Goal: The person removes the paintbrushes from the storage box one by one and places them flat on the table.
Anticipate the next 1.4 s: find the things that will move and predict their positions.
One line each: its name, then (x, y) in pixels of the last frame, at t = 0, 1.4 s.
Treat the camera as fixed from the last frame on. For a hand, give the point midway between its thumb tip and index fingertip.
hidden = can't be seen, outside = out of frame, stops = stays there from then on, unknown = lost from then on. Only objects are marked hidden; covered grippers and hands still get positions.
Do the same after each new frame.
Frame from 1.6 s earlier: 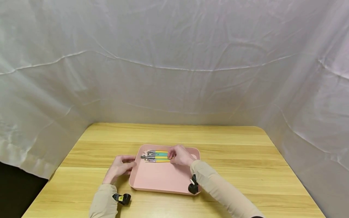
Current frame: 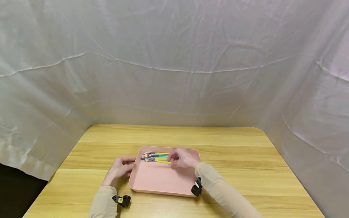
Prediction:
yellow paintbrush: (168, 162) (181, 156)
right hand: (172, 163) (182, 158)

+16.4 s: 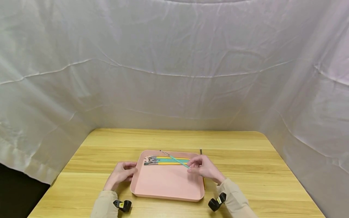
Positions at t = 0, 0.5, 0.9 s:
teal paintbrush: (182, 163) (187, 162) (189, 162)

